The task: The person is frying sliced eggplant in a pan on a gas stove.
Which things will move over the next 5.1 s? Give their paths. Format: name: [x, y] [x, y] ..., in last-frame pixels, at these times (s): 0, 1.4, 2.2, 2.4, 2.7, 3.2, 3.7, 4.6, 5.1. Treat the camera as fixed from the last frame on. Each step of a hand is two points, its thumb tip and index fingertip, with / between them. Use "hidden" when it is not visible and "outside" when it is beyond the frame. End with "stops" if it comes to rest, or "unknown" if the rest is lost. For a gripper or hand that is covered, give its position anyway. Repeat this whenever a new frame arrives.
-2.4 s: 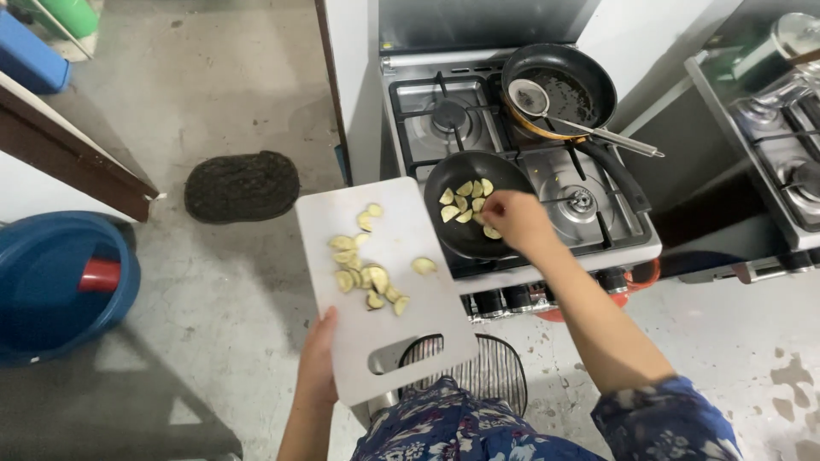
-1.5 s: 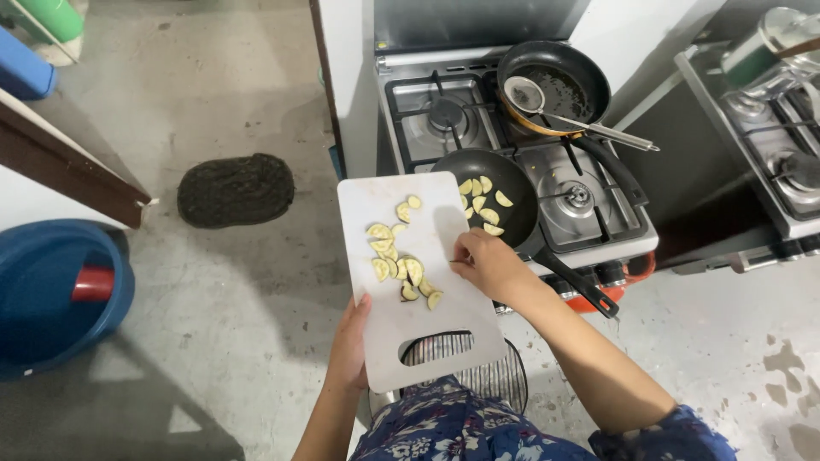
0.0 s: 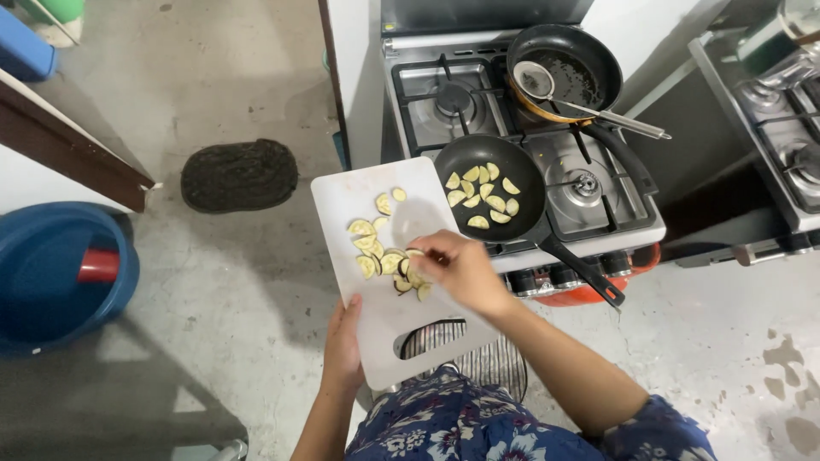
white plastic cutting board: [402, 269] [400, 262] [374, 260] [369, 258] [361, 260] [388, 256] [410, 263] [397, 258] [391, 262]
left hand: [355, 300]/[367, 280] [354, 291]/[370, 273] [329, 289]/[345, 272] [321, 289]/[335, 272] [315, 289]/[329, 271] [341, 284]/[357, 269] [362, 287]/[375, 268] [351, 284]/[367, 268] [347, 290]/[361, 273]
right hand: [416, 261]/[414, 247] [399, 263]/[394, 240] [475, 202]/[479, 194] [458, 212]/[459, 204] [487, 197]/[487, 193] [454, 207]/[454, 196] [441, 254]/[436, 245] [426, 285]/[412, 258] [470, 224]/[465, 218]

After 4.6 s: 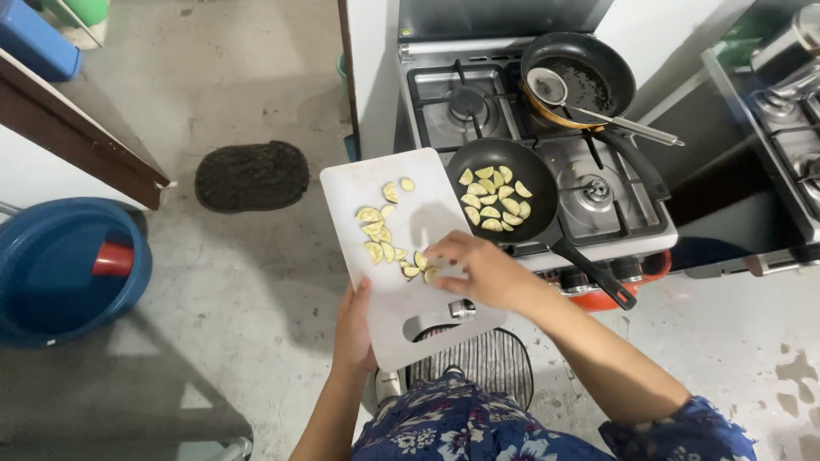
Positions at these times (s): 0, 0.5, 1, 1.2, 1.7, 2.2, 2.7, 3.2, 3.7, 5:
white plastic cutting board: [410, 256] [405, 260] [398, 263] [368, 260] [335, 229] [332, 230] [354, 232] [354, 241] [368, 239] [442, 244]
small black frying pan: [501, 192] [501, 192] [501, 192] [501, 192] [517, 189] [514, 180] [548, 180] [539, 186] [546, 190] [588, 175]
left hand: [365, 280]/[381, 265] [361, 286]/[374, 270] [352, 290]/[365, 276] [321, 295]/[337, 283] [290, 263]/[298, 244] [278, 266]/[292, 248] [296, 262]/[315, 247] [297, 272]/[315, 254] [311, 266]/[325, 244] [402, 263]/[412, 247]
right hand: [439, 282]/[426, 256] [483, 225]/[479, 219] [537, 156]/[536, 146] [596, 242]/[590, 220] [562, 305]/[556, 308] [548, 306]/[547, 319] [562, 300]/[565, 327] [550, 317]/[551, 332] [546, 303]/[546, 325] [450, 275]/[457, 245]

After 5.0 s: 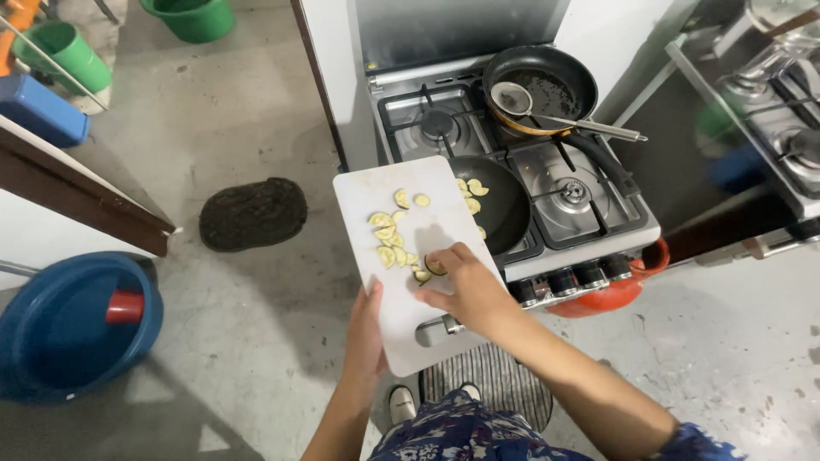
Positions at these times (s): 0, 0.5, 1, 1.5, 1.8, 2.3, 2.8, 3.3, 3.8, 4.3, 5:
white plastic cutting board: [416, 262] [422, 250] [375, 244] [405, 248] [444, 262] [442, 257] [388, 263] [386, 270] [427, 263] stops
small round eggplant slice: [422, 200] [422, 200] [422, 200] [422, 200] [422, 200] [422, 200] [422, 200] [422, 200] [456, 203] [492, 192] hidden
half-moon eggplant slice: [401, 199] [401, 199] [401, 199] [401, 199] [401, 199] [401, 199] [401, 199] [401, 199] [401, 199] [401, 199] [444, 208]
left hand: [377, 285]/[389, 268] [377, 271]/[389, 254] [330, 270]/[343, 254] [358, 269]/[373, 254] [394, 274]/[407, 259] [389, 270]/[403, 253] [334, 287]/[349, 271] [334, 292]/[348, 279] [373, 276]/[390, 262] [372, 272]/[386, 259] [377, 272]/[392, 258]
right hand: [422, 292]/[426, 262] [467, 225]/[469, 220] [501, 211]/[503, 199] [460, 205]/[448, 185] [404, 255]/[389, 211] [441, 211]/[437, 201] [488, 217]/[487, 214] [494, 205]/[501, 193] [449, 216]/[448, 199] [494, 194]/[495, 183] [442, 218]/[434, 194]

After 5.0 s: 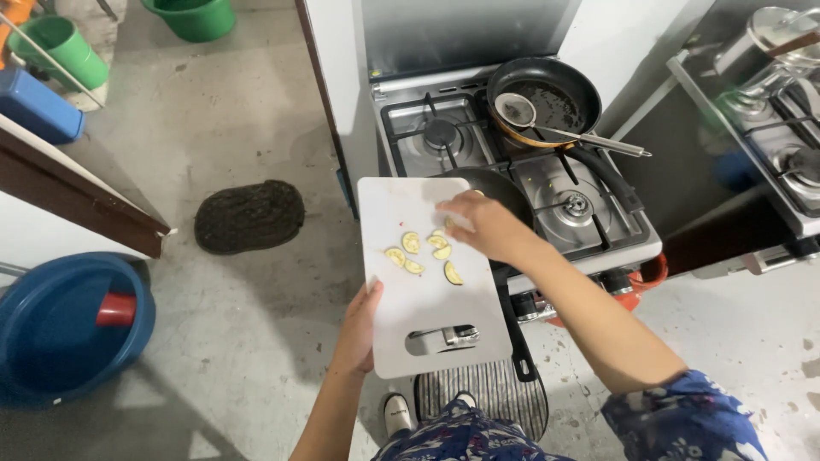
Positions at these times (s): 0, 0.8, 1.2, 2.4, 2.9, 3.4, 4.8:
white plastic cutting board: [430, 275] [379, 271] [406, 275] [382, 273] [418, 275] [402, 278] [400, 265]
half-moon eggplant slice: [450, 224] [491, 209] hidden hidden hidden hidden hidden
large half-moon eggplant slice: [452, 273] [452, 273] [452, 273] [452, 273] [452, 273] [452, 273] [490, 211]
half-moon eggplant slice: hidden [384, 232] [384, 232] [384, 232] [410, 237] [452, 242] hidden
left hand: [378, 286]/[394, 271] [326, 293]/[342, 277] [354, 290]/[372, 277] [330, 290]/[345, 275] [367, 289]/[383, 275] [353, 292]/[369, 277] [349, 281]/[365, 271]
right hand: [447, 233]/[439, 208] [498, 229]/[498, 228] [442, 239]/[437, 226] [494, 224]/[494, 222] [437, 248]/[426, 228] [468, 242]/[476, 239] [492, 232]/[498, 224]

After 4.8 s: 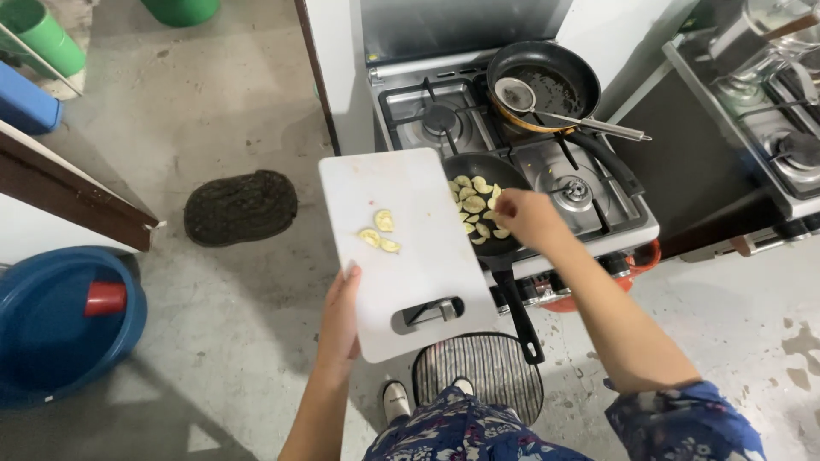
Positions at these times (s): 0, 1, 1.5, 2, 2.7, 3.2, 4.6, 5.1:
white plastic cutting board: [405, 252] [424, 264] [407, 248] [386, 234] [361, 246] [377, 247] [591, 285] outside
few eggplant slices: [379, 233] [373, 242] [429, 231] [475, 217] [506, 198] hidden hidden hidden
left hand: [355, 270]/[369, 260] [376, 277]/[391, 264] [362, 258]/[377, 243] [342, 244]/[357, 236] [311, 262]/[327, 247] [329, 260]/[343, 247] [529, 324]/[541, 297] outside
right hand: [495, 218]/[501, 210] [399, 259]/[395, 210] [451, 237]/[446, 226] [481, 228]/[483, 220] [520, 196]/[520, 198] [491, 191]/[496, 182] [683, 375]/[676, 353] outside

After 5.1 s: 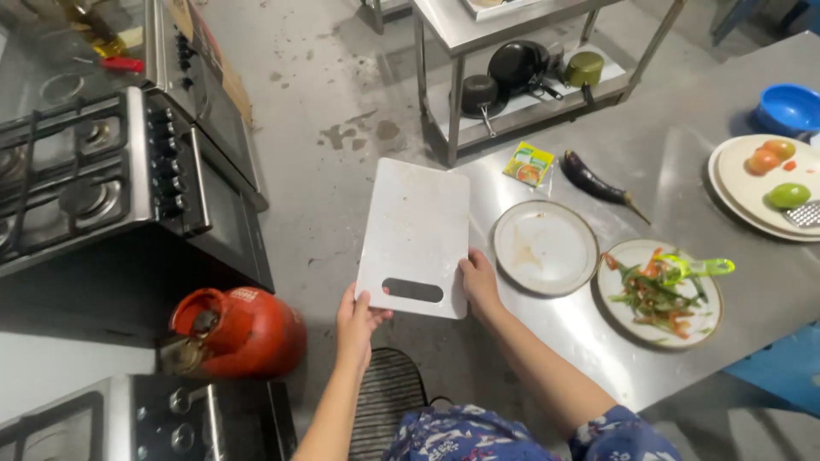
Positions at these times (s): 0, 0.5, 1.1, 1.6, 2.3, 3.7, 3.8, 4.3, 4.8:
white plastic cutting board: [415, 238] [459, 210] hidden hidden hidden hidden hidden hidden hidden
left hand: [363, 294]/[369, 282] [423, 246]/[422, 239] outside/[329, 452] outside outside outside outside outside outside
right hand: [463, 262]/[459, 252] [486, 303]/[479, 296] [347, 327]/[341, 330] [75, 423]/[76, 420] outside [100, 455]/outside outside outside outside

